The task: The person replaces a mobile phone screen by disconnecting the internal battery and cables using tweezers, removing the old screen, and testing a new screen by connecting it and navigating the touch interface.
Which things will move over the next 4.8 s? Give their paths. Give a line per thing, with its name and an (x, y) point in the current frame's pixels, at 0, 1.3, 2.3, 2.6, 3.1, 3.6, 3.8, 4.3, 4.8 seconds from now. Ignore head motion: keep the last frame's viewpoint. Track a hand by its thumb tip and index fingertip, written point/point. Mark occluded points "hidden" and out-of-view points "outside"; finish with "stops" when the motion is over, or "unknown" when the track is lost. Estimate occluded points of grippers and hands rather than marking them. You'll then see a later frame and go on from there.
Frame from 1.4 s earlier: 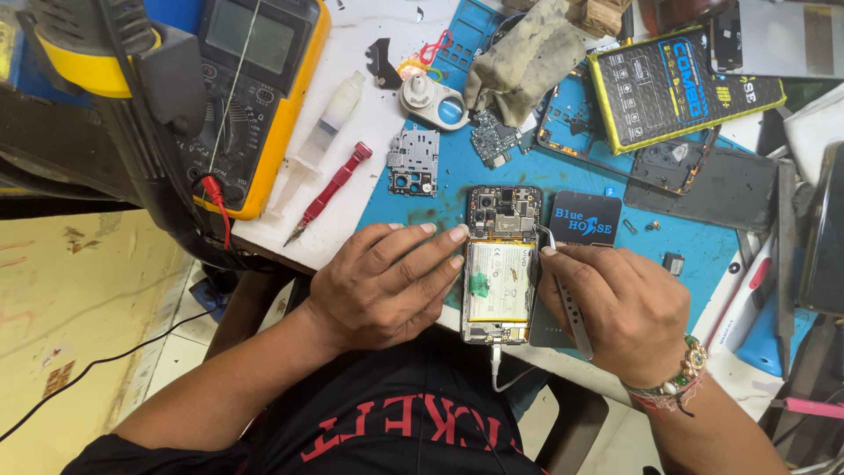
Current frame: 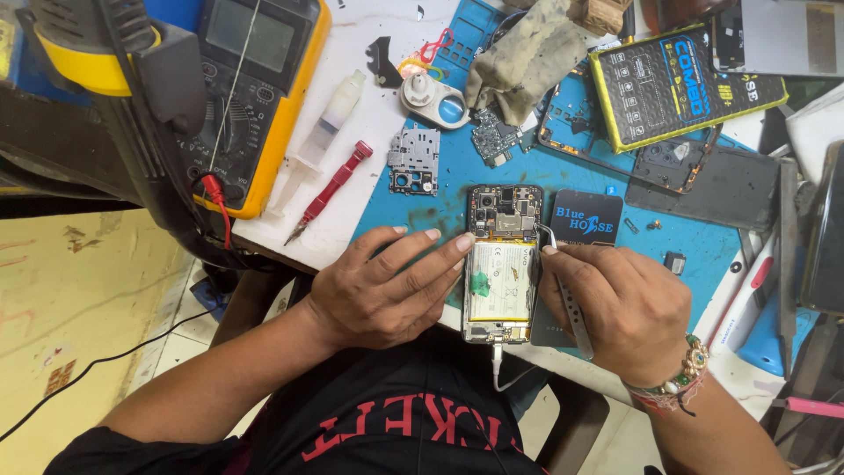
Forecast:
left hand: (446, 290)/(457, 259) (445, 289)/(454, 261) (447, 289)/(467, 251) (447, 289)/(485, 247) (447, 292)/(484, 242) (511, 296)/(505, 208) (516, 289)/(505, 209) (521, 288)/(525, 213) (512, 277)/(522, 214)

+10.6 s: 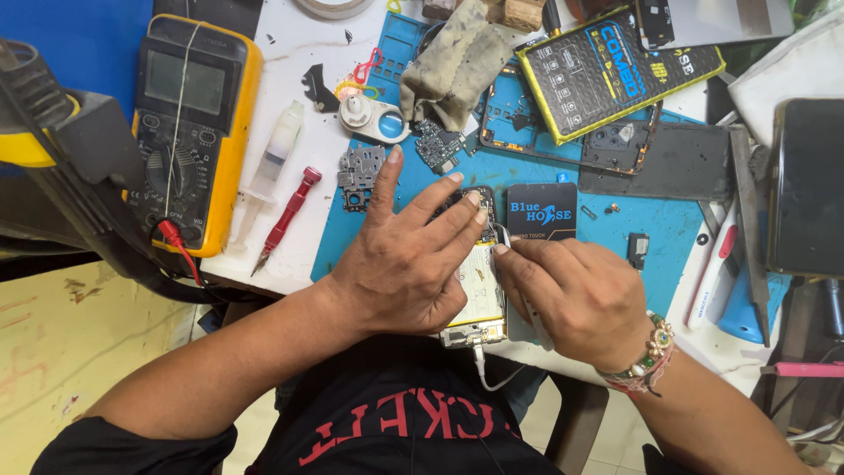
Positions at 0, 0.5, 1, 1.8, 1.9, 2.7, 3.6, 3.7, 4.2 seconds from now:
Blue Horse replacement screen: (541, 261) (541, 261) (541, 261) (545, 253) (551, 250) (553, 246) (557, 245) stops
curved metal tweezers: (522, 288) (588, 256) (603, 264) (599, 256) (601, 255) (596, 257) (699, 348) (690, 392) (600, 383)
white charging cable: (485, 384) (485, 384) (485, 384) (510, 392) (530, 391) (546, 382) (548, 378) stops
left hand: (458, 270)/(476, 213) (457, 267)/(477, 212) (480, 272)/(479, 214) (468, 361)/(480, 320) (481, 367)/(493, 323) (494, 373)/(523, 325) (495, 374)/(506, 333) (497, 372)/(499, 335) (504, 354)/(497, 332)
right hand: (503, 270)/(502, 252) (565, 224)/(583, 204) (574, 219)/(587, 211) (575, 224)/(579, 217) (574, 226)/(582, 219) (563, 227)/(574, 217) (654, 303)/(705, 300) (648, 343)/(687, 340) (573, 356)/(589, 353)

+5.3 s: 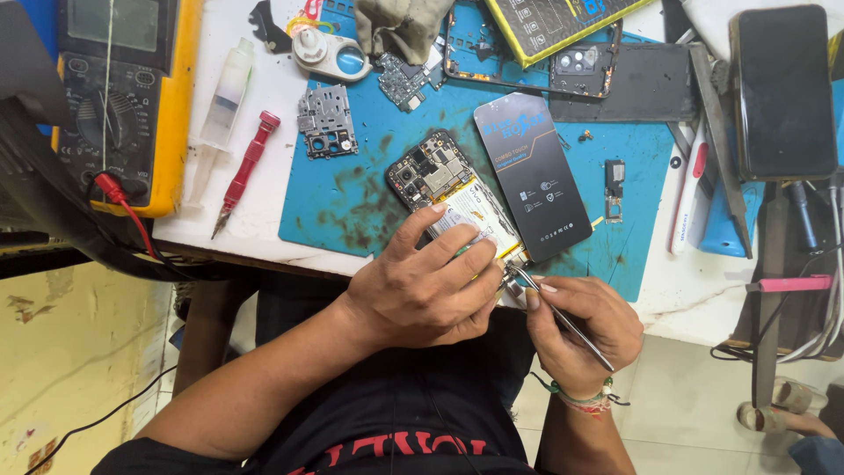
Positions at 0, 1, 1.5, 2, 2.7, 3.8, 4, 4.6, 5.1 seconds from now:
opened phone with exposed battery: (458, 207) (464, 211) (456, 213) (414, 200) (523, 256) (520, 251) (526, 256) (531, 259) (513, 244)
Blue Horse replacement screen: (531, 177) (531, 177) (531, 177) (531, 177) (531, 177) (531, 177) (588, 202) (575, 199) (545, 182)
curved metal tweezers: (562, 318) (564, 325) (559, 327) (572, 320) (632, 338) (571, 332) (571, 333) (604, 335) (606, 314)
left hand: (492, 294)/(489, 268) (495, 301)/(496, 268) (483, 300)/(496, 259) (442, 284)/(452, 251) (503, 282)/(475, 181) (483, 248)/(497, 181) (555, 213)/(613, 158) (564, 215)/(613, 140) (501, 211)/(550, 120)
right hand: (533, 287)/(547, 288) (532, 292)/(549, 291) (535, 311)/(548, 303) (561, 309)/(576, 297) (601, 304)/(659, 279) (532, 317)/(556, 315) (535, 313)/(563, 314) (551, 311)/(601, 304) (561, 299)/(595, 277)

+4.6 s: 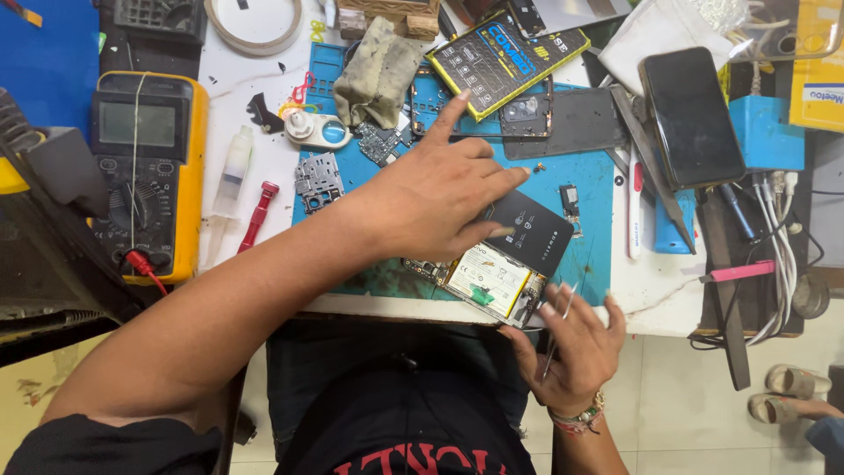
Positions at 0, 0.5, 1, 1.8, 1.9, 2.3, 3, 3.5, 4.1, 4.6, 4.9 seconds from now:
opened phone with exposed battery: (477, 277) (459, 267) (453, 259) (451, 258) (451, 258) (450, 265) stops
Blue Horse replacement screen: (508, 222) (478, 211) (466, 197) stops
curved metal tweezers: (555, 336) (552, 316) (559, 290) (585, 271) (594, 262) (604, 233) (579, 236) stops
blue rotary tool with metal tip: (674, 222) (674, 222) (674, 222) (674, 222) (674, 222) (674, 222) (674, 222) (674, 222) (714, 240) (649, 374) (546, 365)
white charging cable: (601, 317) hidden hidden (556, 293) stops
left hand: (495, 235)/(520, 169) (442, 239)/(466, 161) (423, 226)/(438, 159) (433, 292)/(406, 247) (432, 293)/(405, 246) (433, 294)/(410, 238) (432, 296)/(406, 233) (437, 298)/(401, 233) (435, 304)/(400, 235) (438, 304)/(396, 225) (436, 302)/(406, 243)
right hand: (507, 323)/(546, 308) (512, 310)/(534, 285) (516, 297)/(540, 261) (539, 286)/(574, 235) (549, 270)/(583, 224) (549, 243)/(594, 202) (824, 252)/outside (689, 209)/(697, 210) (701, 243)/(726, 240) (643, 367)/(662, 338) (535, 372)/(565, 342)

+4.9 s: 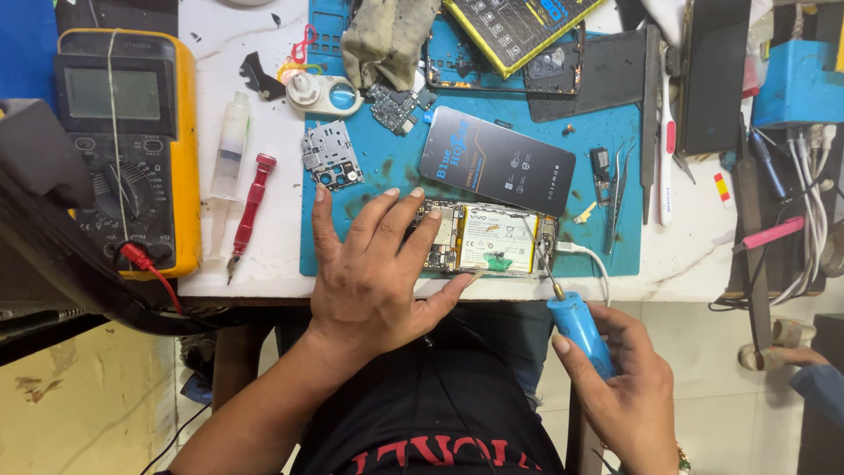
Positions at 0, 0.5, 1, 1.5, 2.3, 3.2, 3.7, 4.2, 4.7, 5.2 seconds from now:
blue rotary tool with metal tip: (580, 338) (578, 340) (585, 340) (584, 342) (571, 342) (570, 338) (568, 338) (567, 343) (563, 340) (560, 337)
right hand: (564, 342)/(593, 310) (556, 341)/(592, 315) (564, 340)/(601, 317) (560, 341)/(599, 316) (549, 341)/(587, 315) (549, 336)/(587, 312) (544, 338)/(583, 313) (544, 343)/(579, 317) (538, 341)/(574, 312) (535, 339)/(571, 310)

